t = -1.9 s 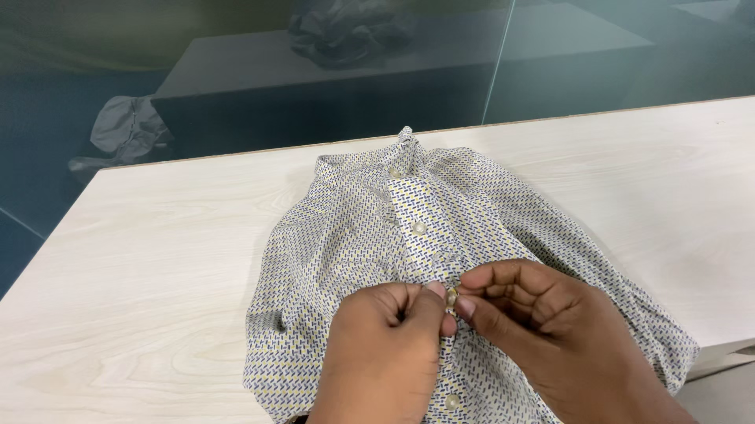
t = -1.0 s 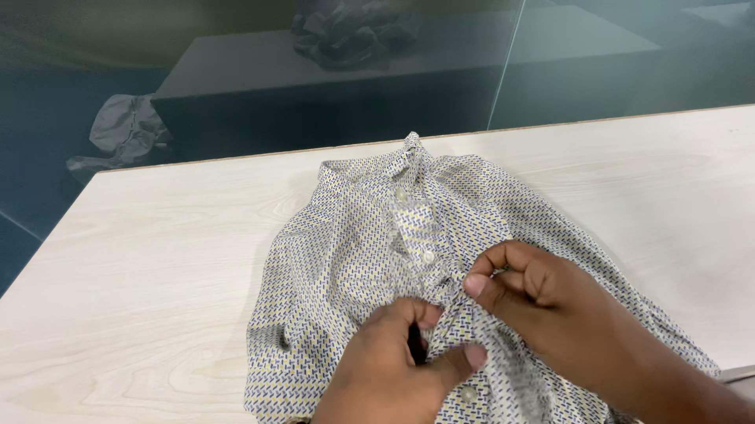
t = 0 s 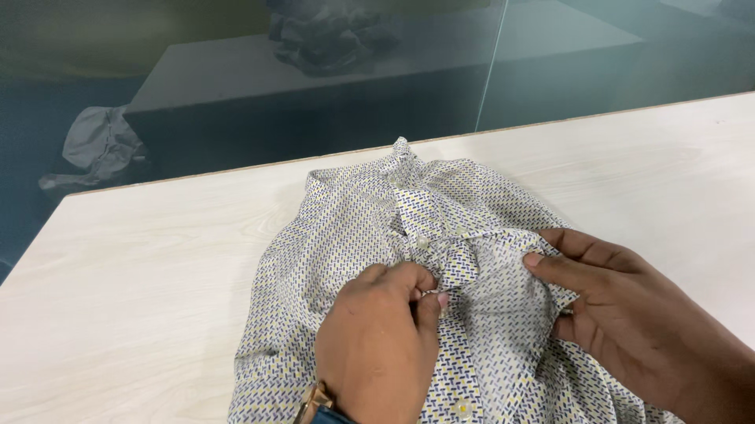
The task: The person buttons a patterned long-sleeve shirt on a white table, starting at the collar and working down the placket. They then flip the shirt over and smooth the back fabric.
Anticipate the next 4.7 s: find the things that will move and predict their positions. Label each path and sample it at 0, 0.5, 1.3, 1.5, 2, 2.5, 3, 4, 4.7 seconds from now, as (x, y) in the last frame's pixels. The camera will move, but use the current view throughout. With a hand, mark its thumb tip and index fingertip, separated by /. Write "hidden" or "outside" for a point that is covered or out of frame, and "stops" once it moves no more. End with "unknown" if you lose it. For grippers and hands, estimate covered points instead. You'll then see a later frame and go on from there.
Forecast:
patterned long-sleeve shirt: (448, 294) (456, 303) (519, 346) (530, 359) (503, 376) (519, 384) (518, 388) (503, 362) (446, 328)
left hand: (442, 296)/(426, 292) (462, 352)/(462, 339) (530, 367)/(525, 364) (522, 385)/(527, 387) (474, 408)/(495, 405) outside outside (422, 408)/outside (374, 243)/(339, 267)
right hand: (537, 253)/(529, 263) (525, 305)/(517, 321) (675, 312)/(645, 299) (672, 330)/(627, 343) (623, 375)/(588, 364) (675, 314)/(622, 308) (668, 274)/(624, 278) (657, 366)/(627, 361) (481, 329)/(459, 305)

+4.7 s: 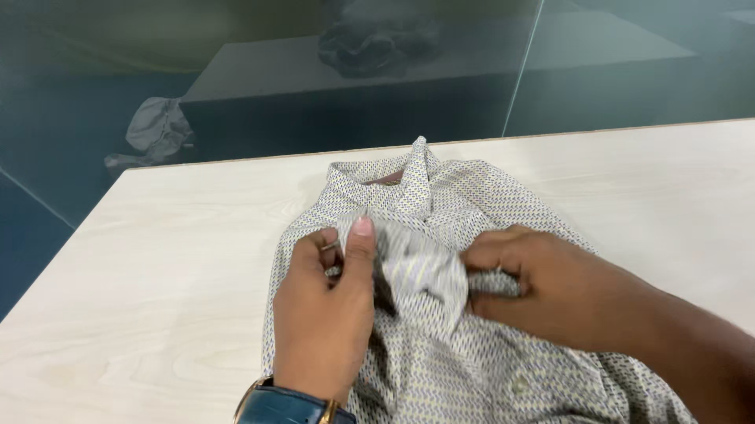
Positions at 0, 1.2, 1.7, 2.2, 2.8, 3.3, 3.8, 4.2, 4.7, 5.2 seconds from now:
patterned long-sleeve shirt: (431, 306) (430, 274) (447, 264) (429, 258) (421, 259) (427, 262) (428, 262) (444, 251) (440, 261) (447, 267)
left hand: (368, 220)/(338, 243) (407, 254)/(398, 279) (421, 237)/(413, 232) (403, 216)/(415, 211) (402, 215)/(412, 213) (406, 208)/(407, 200) (395, 179)/(399, 188) (439, 259)/(430, 260) (428, 226)/(431, 234) (430, 233)/(435, 242)
right hand: (464, 309)/(449, 289) (431, 248)/(436, 243) (462, 245)/(460, 244) (426, 215)/(429, 218) (420, 220)/(431, 242) (424, 224)/(440, 245) (426, 245)/(448, 256) (467, 174)/(486, 187) (459, 225)/(466, 225) (468, 236)/(474, 247)

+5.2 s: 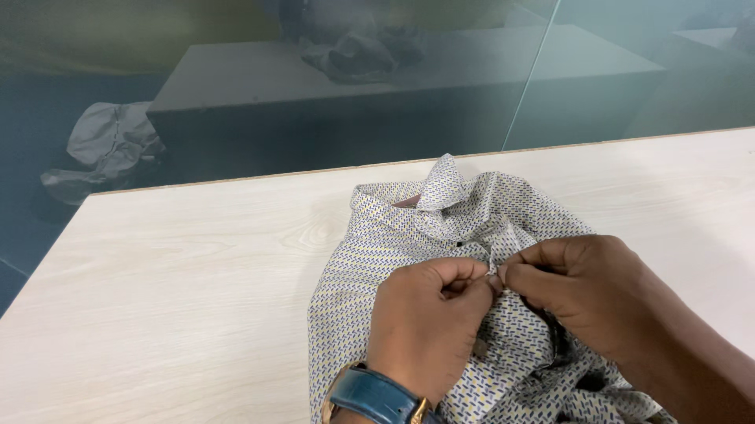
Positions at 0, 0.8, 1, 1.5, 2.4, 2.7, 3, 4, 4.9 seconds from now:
patterned long-sleeve shirt: (501, 316) (495, 302) (503, 323) (535, 373) outside outside (528, 403) (547, 389) outside
left hand: (492, 284)/(494, 292) (534, 321)/(486, 280) (501, 307)/(475, 291) (535, 342)/(534, 344) (557, 398)/(546, 382) (537, 383)/(525, 380) (461, 371)/(459, 366) outside outside
right hand: (515, 277)/(517, 286) (557, 218)/(556, 242) (575, 221)/(553, 239) (527, 328)/(518, 328) (535, 341)/(530, 387) (553, 345)/(546, 366) (577, 319)/(565, 348) (587, 401)/(574, 395) (671, 370)/(666, 389)

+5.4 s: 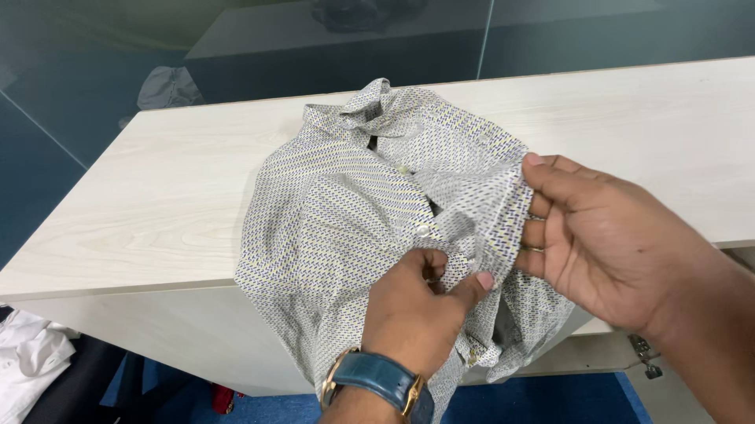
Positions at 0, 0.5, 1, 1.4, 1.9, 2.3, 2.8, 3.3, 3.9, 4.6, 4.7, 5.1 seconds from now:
patterned long-sleeve shirt: (407, 236) (411, 243) (416, 246) (417, 248) (415, 249) (413, 250) (414, 256) stops
left hand: (492, 277)/(440, 272) (462, 300)/(463, 309) (483, 309)/(482, 323) (475, 319)/(461, 332) (506, 358)/(466, 338) (460, 310)/(459, 317) (456, 329)/(445, 327) (469, 333)/(463, 315) (507, 349)/(492, 354) (470, 318)/(464, 317) (462, 321)/(466, 328) (485, 332)/(479, 329)
right hand: (538, 163)/(503, 181) (504, 242)/(502, 259) (501, 288)/(489, 306) (493, 320)/(495, 332) (498, 253)/(486, 281) (488, 280)/(487, 302) (483, 346)/(475, 346) (491, 340)/(478, 341) (520, 264)/(508, 290) (523, 320)/(522, 318) (512, 332)/(509, 332) (496, 328)/(504, 349)

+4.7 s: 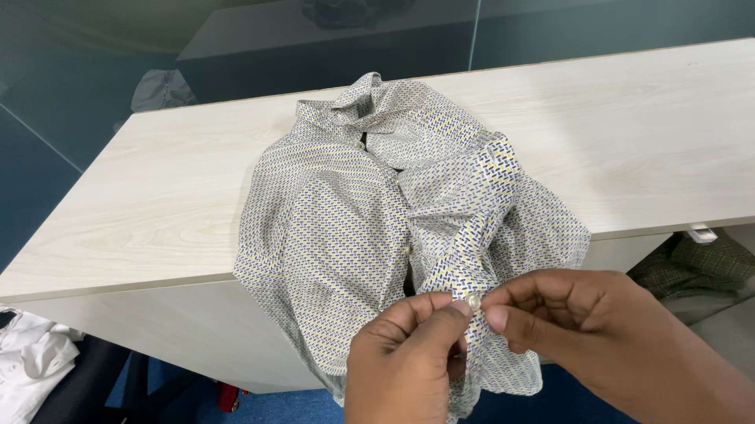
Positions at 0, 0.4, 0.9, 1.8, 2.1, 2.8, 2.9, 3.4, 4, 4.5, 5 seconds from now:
patterned long-sleeve shirt: (410, 241) (409, 242) (407, 240) (417, 232) (427, 233) (409, 185) (416, 181) (433, 183) (446, 189) (452, 179) (442, 205)
left hand: (455, 305)/(460, 311) (477, 314)/(472, 312) (472, 317)/(467, 303) (416, 281)/(392, 288) (393, 248)/(365, 253) (363, 171)/(320, 140) (352, 191)/(327, 162) (299, 164)/(311, 176) (331, 182)/(302, 185) (255, 118)/(259, 133) (221, 132)/(231, 147)
right hand: (505, 314)/(503, 315) (489, 310)/(497, 331) (497, 308)/(506, 353) (634, 261)/(577, 268) unknown

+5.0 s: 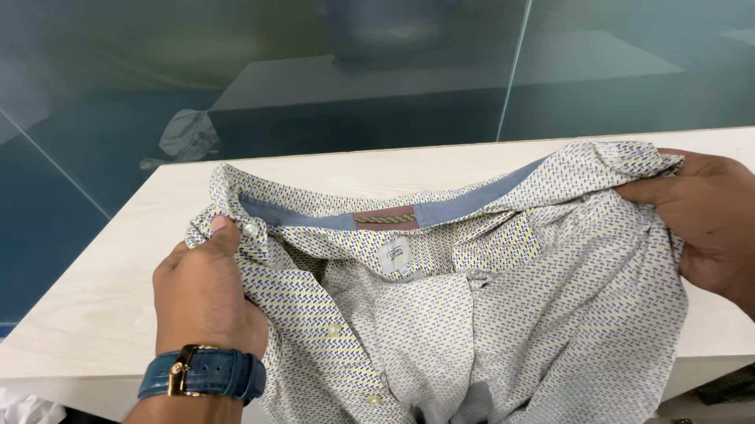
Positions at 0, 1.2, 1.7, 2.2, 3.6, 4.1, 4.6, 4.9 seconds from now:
patterned long-sleeve shirt: (448, 300) (405, 251) (407, 276) (421, 290) (384, 267) (404, 247) (423, 242) (425, 230)
left hand: (223, 219)/(232, 232) (354, 245)/(308, 240) (332, 297)/(275, 286) (251, 256)/(239, 273) (378, 292)/(342, 304) (347, 185)/(340, 180) (366, 185)/(364, 181) (366, 185)/(352, 189)
right hand: (635, 180)/(607, 173) (513, 223)/(560, 222) (523, 287)/(547, 280) (650, 222)/(651, 225) (472, 318)/(503, 349) (483, 158)/(490, 188) (493, 170)/(504, 188) (501, 163)/(523, 182)

